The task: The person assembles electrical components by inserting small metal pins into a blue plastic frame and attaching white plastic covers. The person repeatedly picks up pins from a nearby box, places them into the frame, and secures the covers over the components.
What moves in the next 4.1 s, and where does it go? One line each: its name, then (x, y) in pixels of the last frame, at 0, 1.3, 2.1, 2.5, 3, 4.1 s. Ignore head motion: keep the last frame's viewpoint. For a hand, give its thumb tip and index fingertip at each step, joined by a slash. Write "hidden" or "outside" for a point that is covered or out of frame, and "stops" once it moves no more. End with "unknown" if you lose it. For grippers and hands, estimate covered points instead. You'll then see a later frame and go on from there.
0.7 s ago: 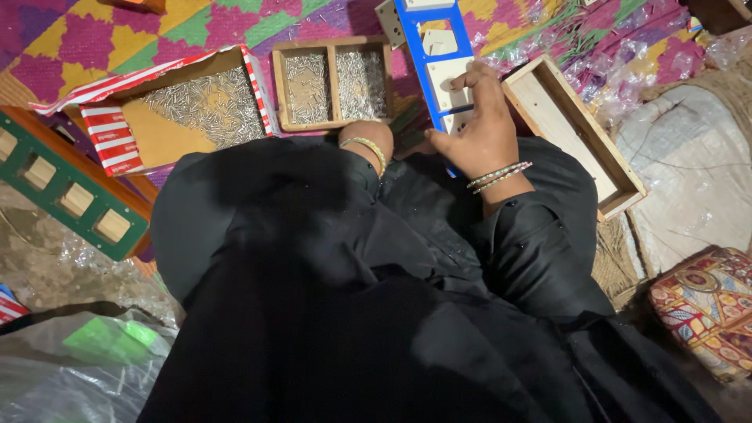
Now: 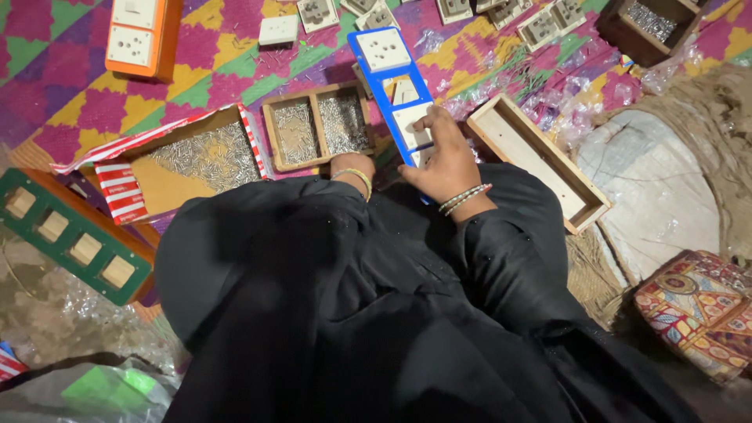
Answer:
blue plastic switchboard frame with white sockets: (407, 108) (405, 113) (408, 115) (401, 120) (390, 133) (390, 129)
left hand: (362, 166)/(360, 166) (342, 158)/(334, 158) (345, 139)/(342, 138) (346, 124)/(348, 118) (388, 157)/(391, 153) (384, 147)/(375, 159)
right hand: (404, 169)/(421, 127) (404, 169)/(419, 130) (405, 173)/(420, 130) (403, 174)/(414, 136) (394, 186)/(398, 133) (393, 181)/(400, 128)

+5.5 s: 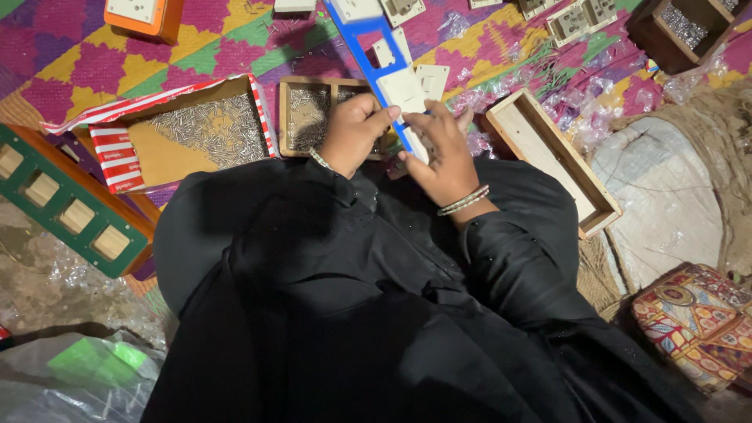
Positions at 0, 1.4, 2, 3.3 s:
blue plastic switchboard frame with white sockets: (394, 75) (406, 97) (398, 98) (394, 102)
left hand: (394, 111)/(392, 121) (366, 133)/(363, 134) (407, 118)/(405, 114) (406, 112)/(402, 112)
right hand: (404, 156)/(410, 119) (447, 127)/(428, 108) (438, 131)/(419, 111) (438, 132)/(418, 112)

